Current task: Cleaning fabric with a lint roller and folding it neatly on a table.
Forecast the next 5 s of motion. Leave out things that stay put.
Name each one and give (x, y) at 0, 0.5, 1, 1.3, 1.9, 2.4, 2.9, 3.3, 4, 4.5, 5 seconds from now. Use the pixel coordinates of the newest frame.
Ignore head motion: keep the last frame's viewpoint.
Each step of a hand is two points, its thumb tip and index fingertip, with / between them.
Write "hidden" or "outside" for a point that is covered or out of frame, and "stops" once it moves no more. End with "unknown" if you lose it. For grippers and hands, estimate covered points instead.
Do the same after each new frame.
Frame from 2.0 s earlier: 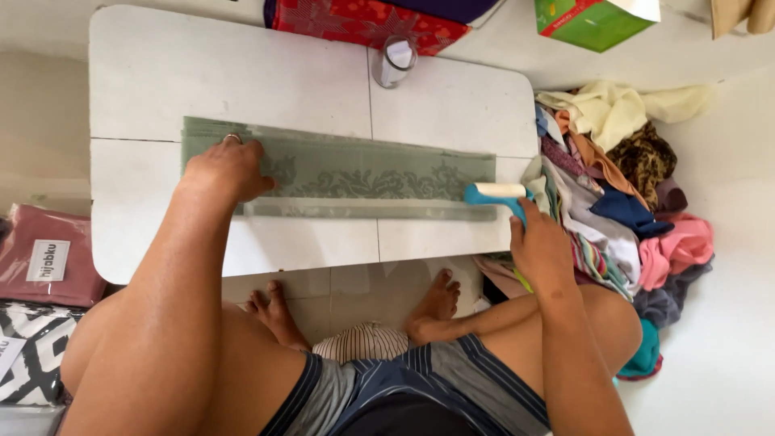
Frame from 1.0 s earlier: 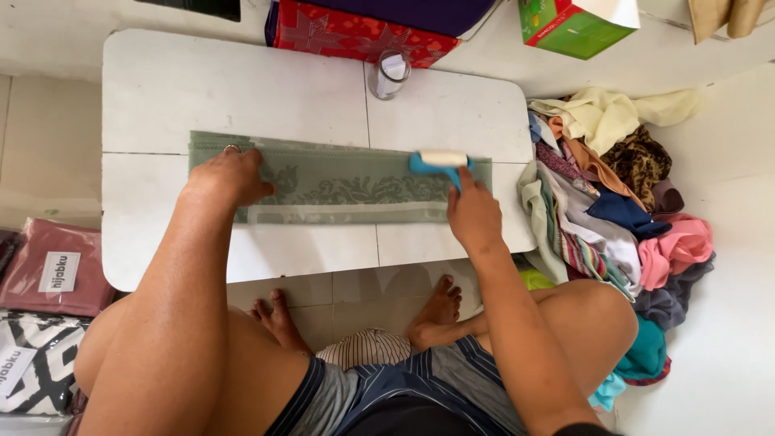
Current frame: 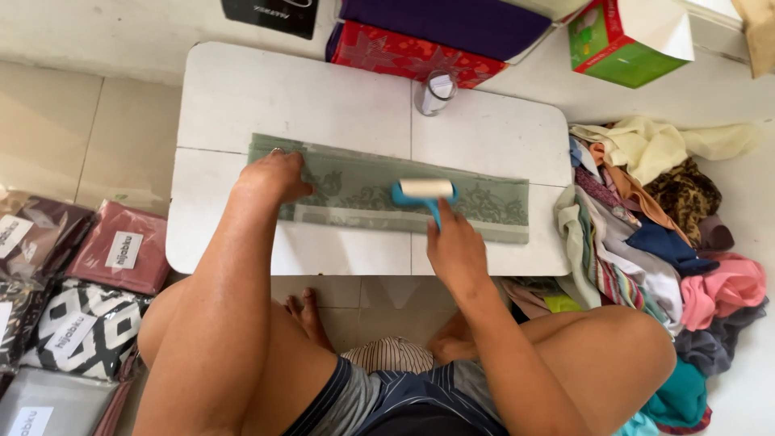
blue lint roller: (425, 195) (387, 203) (405, 192) (335, 200) (382, 181) (288, 161) (695, 46) (653, 61) (657, 73) stops
green patterned fabric: (387, 193) (387, 193) (387, 193) (387, 193) (387, 193) (387, 193) (387, 193) (387, 193) (402, 214) (450, 145) (413, 195)
left hand: (315, 190)/(295, 168) (291, 176)/(299, 161) (269, 163)/(272, 138) (269, 149)/(266, 129) (260, 138)/(263, 124) (252, 144)/(251, 134) (285, 167)/(298, 147) (286, 159)/(306, 140) (290, 182)/(291, 165) (277, 128)/(288, 113) (248, 209)/(262, 210)
right hand: (433, 224)/(441, 204) (397, 235)/(402, 210) (440, 206)/(419, 191) (367, 210)/(343, 195) (411, 191)/(388, 179) (326, 176)/(300, 156) (738, 106)/outside (661, 85)/(745, 31) (498, 213)/(501, 202) (586, 175)/(584, 159) (528, 240)/(527, 237)

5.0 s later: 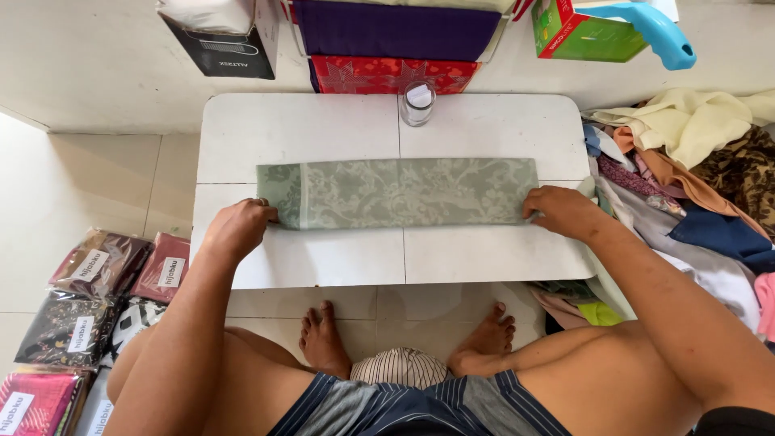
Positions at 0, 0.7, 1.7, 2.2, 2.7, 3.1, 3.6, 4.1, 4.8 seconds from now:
blue lint roller: (630, 16) (630, 16) (430, 186) (489, 181) (535, 182) (543, 182) (519, 194) (518, 179) (438, 203)
left hand: (259, 224)/(271, 224) (303, 204)/(305, 180) (371, 223)/(381, 180) (371, 224)/(382, 177) (366, 222)/(379, 177) (369, 222)/(380, 175) (378, 208)/(382, 176) (378, 213)/(382, 181) (362, 224)/(377, 187)
right hand: (534, 222)/(532, 219) (523, 158)/(535, 140) (458, 182)/(448, 170) (523, 181)/(508, 167) (574, 183)/(558, 164) (582, 186)/(566, 164) (548, 191)/(546, 186) (547, 186)/(548, 177) (470, 209)/(450, 193)

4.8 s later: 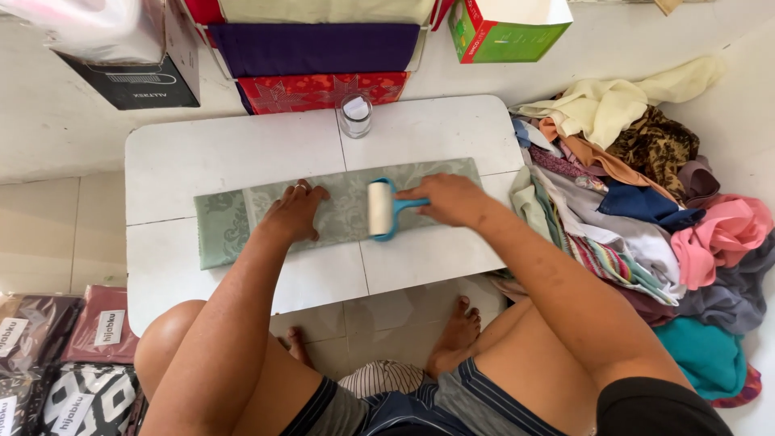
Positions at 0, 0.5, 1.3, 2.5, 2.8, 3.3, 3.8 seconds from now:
blue lint roller: (387, 208) (465, 202) (371, 202) (257, 222) (371, 163) (247, 198) (333, 183)
left hand: (312, 239)/(323, 199) (307, 244)/(319, 202) (232, 228)/(216, 201) (211, 195)/(209, 180) (207, 189)/(208, 186) (188, 192)/(184, 171) (233, 211)/(238, 201)
right hand: (419, 210)/(397, 197) (498, 203)/(478, 188) (389, 203)/(369, 197) (243, 225)/(222, 214) (371, 163)/(352, 158) (249, 200)/(222, 193) (353, 186)/(325, 174)

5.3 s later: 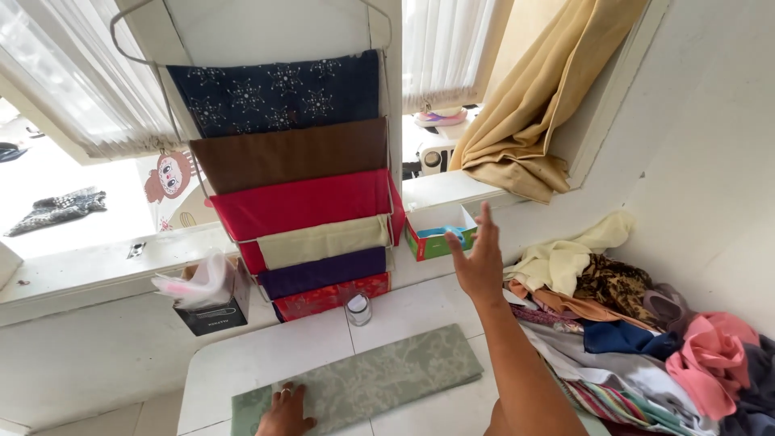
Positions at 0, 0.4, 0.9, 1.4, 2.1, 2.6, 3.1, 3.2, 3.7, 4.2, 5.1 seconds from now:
blue lint roller: (446, 233) (446, 233) (446, 233) (446, 233) (446, 233) (446, 233) (446, 233) (446, 233) (446, 233) (450, 243) (362, 382)
green patterned fabric: (360, 385) (360, 385) (360, 385) (356, 383) (366, 395) stops
left hand: (310, 424)/(301, 387) (323, 401)/(308, 380) (331, 406)/(307, 387) (363, 367)/(349, 338) (331, 363)/(369, 364) (318, 386)/(310, 385) (307, 383)/(296, 365) (328, 387)/(336, 373) (359, 420)/(340, 381) (332, 432)/(337, 404) outside/(321, 397)
right hand: (447, 236)/(486, 205) (446, 313)/(467, 296) (446, 342)/(463, 339) (449, 333)/(467, 335) (365, 370)/(370, 356) (400, 363)/(403, 346) (372, 387)/(373, 365) (373, 386)/(370, 367) (373, 407)/(373, 367) (441, 247)/(469, 227) (379, 376)/(365, 368)

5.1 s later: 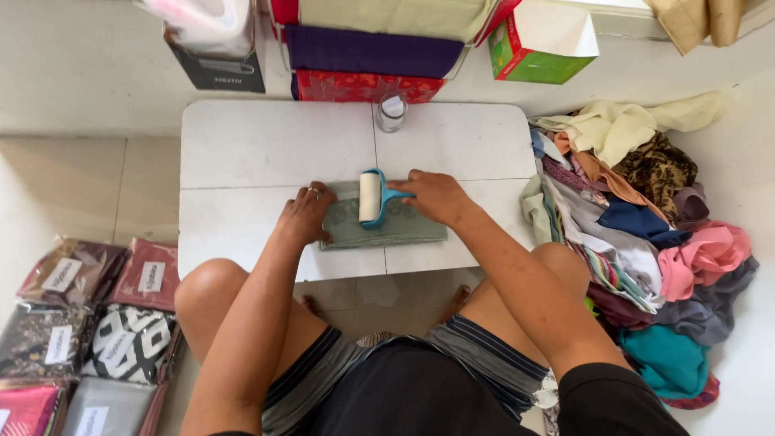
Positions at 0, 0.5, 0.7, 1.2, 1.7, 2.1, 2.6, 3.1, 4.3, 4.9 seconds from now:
blue lint roller: (377, 197) (395, 195) (441, 194) (436, 196) (366, 201) (345, 204) (325, 212) (441, 204) (332, 239) (450, 222)
left hand: (324, 240)/(331, 202) (323, 239)/(329, 202) (322, 241)/(327, 203) (323, 240)/(325, 203) (313, 206)/(310, 192) (307, 202)/(307, 186) (305, 208)/(303, 189) (321, 233)/(325, 203) (305, 215)/(317, 197) (323, 236)/(331, 209)
right hand: (406, 201)/(390, 188) (426, 200)/(408, 185) (473, 198)/(454, 183) (467, 198)/(448, 185) (392, 203)/(369, 190) (365, 201)/(346, 193) (352, 215)/(337, 202) (471, 212)/(454, 194) (359, 243)/(339, 229) (480, 228)/(463, 212)

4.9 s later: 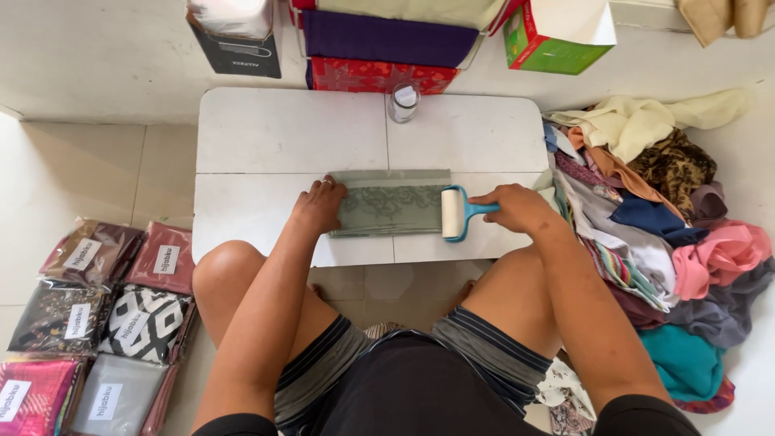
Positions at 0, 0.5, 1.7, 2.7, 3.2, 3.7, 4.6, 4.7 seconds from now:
blue lint roller: (459, 213) (438, 170) (399, 188) (396, 219) (369, 223) (472, 165) (568, 39) (568, 39)
green patterned fabric: (390, 202) (390, 202) (390, 202) (390, 202) (390, 202) (390, 202) (392, 221) (389, 222)
left hand: (333, 223)/(342, 197) (332, 228)/(341, 195) (330, 203)/(326, 176) (325, 189)/(317, 156) (330, 196)/(330, 168) (341, 191)/(337, 166) (353, 214)/(369, 205) (357, 217)/(373, 207)
right hand: (489, 218)/(472, 202) (449, 190)/(453, 171) (427, 190)/(405, 180) (424, 219)/(403, 210) (404, 235)/(382, 216) (515, 191)/(503, 163) (421, 217)/(399, 165) (418, 213)/(403, 184)

